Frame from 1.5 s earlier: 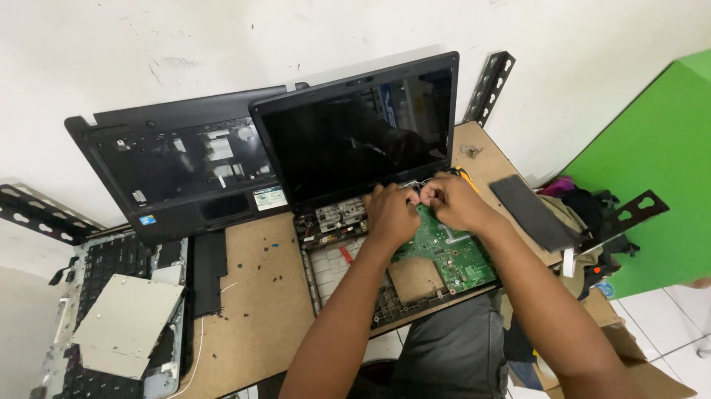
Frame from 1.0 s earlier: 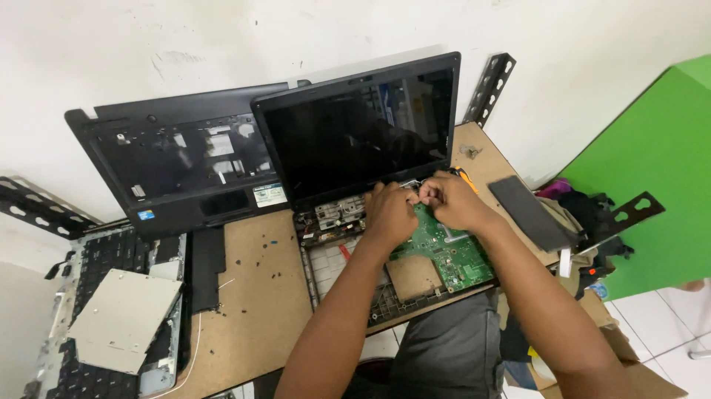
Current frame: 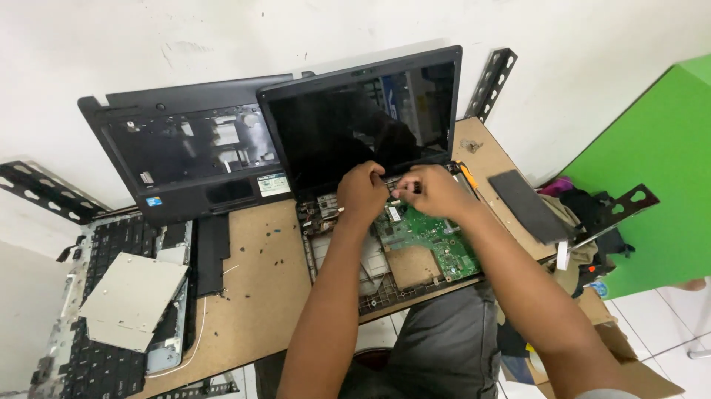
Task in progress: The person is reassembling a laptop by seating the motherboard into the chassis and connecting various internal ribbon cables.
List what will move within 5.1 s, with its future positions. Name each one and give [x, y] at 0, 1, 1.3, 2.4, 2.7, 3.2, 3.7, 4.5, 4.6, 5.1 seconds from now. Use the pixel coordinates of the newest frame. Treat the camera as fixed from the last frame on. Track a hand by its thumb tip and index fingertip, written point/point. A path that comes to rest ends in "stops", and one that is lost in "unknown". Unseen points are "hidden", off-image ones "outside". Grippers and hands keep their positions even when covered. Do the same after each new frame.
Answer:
thin white antenna wire: [391, 181] [394, 200] stops
left hand: [375, 176]/[385, 174] [380, 198]/[385, 211] stops

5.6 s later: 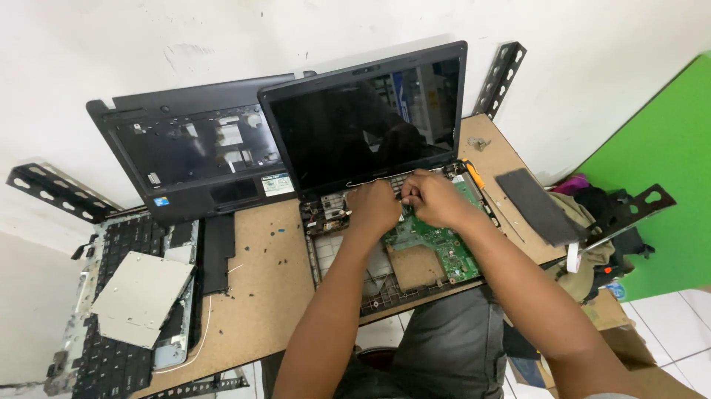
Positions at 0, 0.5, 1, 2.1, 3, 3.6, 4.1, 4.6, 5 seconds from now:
thin white antenna wire: [383, 178] [388, 168] [388, 168] [388, 168] [388, 168] [388, 168] [388, 168] [388, 168] [399, 177]
left hand: [390, 198]/[390, 209] [390, 206]/[389, 205] [390, 199]/[392, 198] [390, 201]/[389, 202] [391, 202]/[389, 205] [390, 200]/[390, 206] [388, 198]/[392, 206] [387, 198]/[392, 206] [390, 199]/[408, 198]
right hand: [406, 202]/[409, 199] [405, 202]/[409, 200] [407, 202]/[408, 201] [406, 199]/[410, 201] [408, 199]/[411, 202] [405, 204]/[411, 202] [404, 206]/[408, 203] [405, 199]/[407, 200] [413, 177]/[411, 186]

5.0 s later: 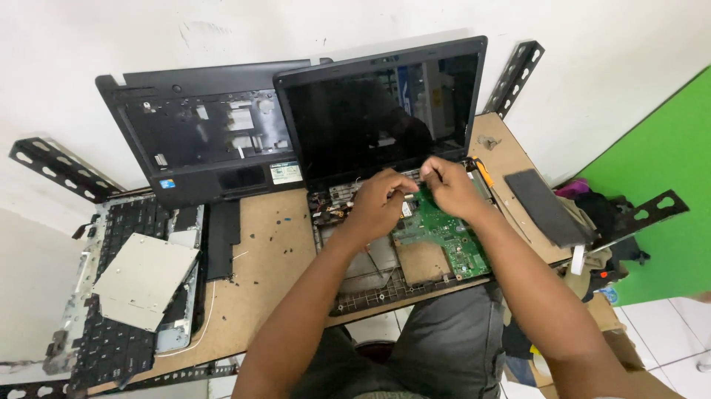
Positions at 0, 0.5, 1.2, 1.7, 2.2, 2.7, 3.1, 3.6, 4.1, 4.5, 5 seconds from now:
thin white antenna wire: [409, 172] [384, 177] [368, 183] [352, 186] [363, 185] hidden hidden hidden hidden hidden hidden
thin black cable with white connector: [339, 209] [339, 209] [339, 205] [339, 203] [353, 210] [362, 200] [358, 202] [363, 203] [369, 206] stops
left hand: [401, 193]/[419, 192] [332, 169]/[346, 160] [346, 189]/[342, 206] [334, 189]/[344, 188] [358, 216]/[361, 208] [359, 206]/[368, 204] [353, 206]/[362, 199] [362, 217]/[368, 212] [366, 214]/[370, 211] stops
right hand: [422, 172]/[420, 181] [426, 170]/[420, 176] [385, 184]/[384, 179] [360, 190]/[361, 186] [381, 176]/[372, 174] [377, 193]/[374, 187] [373, 216]/[374, 213] [377, 197]/[375, 196] [381, 206]/[380, 203] stops

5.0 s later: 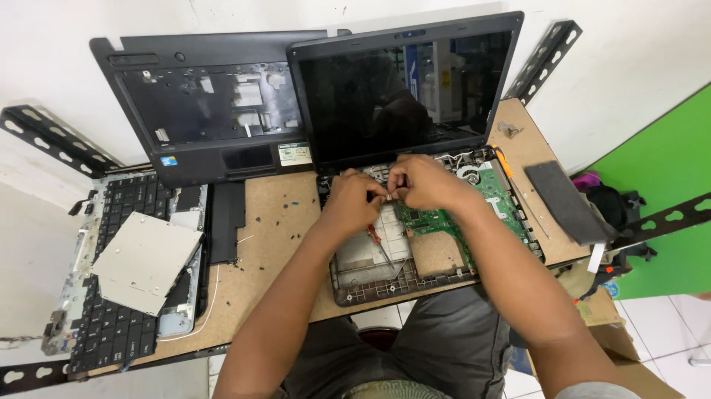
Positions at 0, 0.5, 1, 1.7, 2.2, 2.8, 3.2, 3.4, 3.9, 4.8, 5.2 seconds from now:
thin black cable with white connector: [389, 196] [382, 195] [376, 194] [372, 194] [381, 193] [386, 193] [382, 195] [377, 195] [368, 193] [376, 190] [381, 187]
left hand: [381, 198]/[385, 198] [373, 202]/[376, 199] [371, 202]/[374, 201] [362, 192]/[367, 192] [370, 192]/[370, 192] [378, 202]/[380, 199] [375, 203]/[380, 202] [372, 204]/[377, 197] [362, 190]/[356, 182] [363, 195]/[371, 189] [368, 194]/[376, 189]
right hand: [396, 194]/[395, 194] [389, 194]/[397, 196] [384, 195]/[399, 199] [385, 196]/[397, 196] [394, 190]/[400, 200] [393, 189]/[399, 200] [386, 193]/[398, 202] [384, 194]/[399, 199] [383, 195]/[397, 197] [389, 186]/[384, 178] [394, 183]/[384, 178]

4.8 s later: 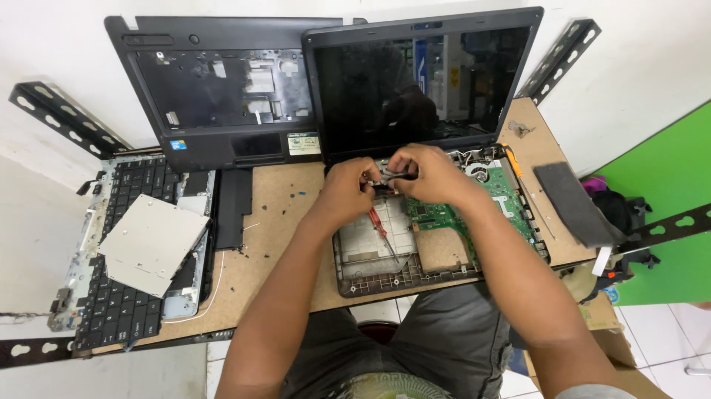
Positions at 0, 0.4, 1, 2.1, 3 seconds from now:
right hand: [396, 180]/[392, 172] [401, 177]/[392, 172] [404, 174]/[397, 172] [397, 181]/[404, 190] [393, 177]/[406, 183]

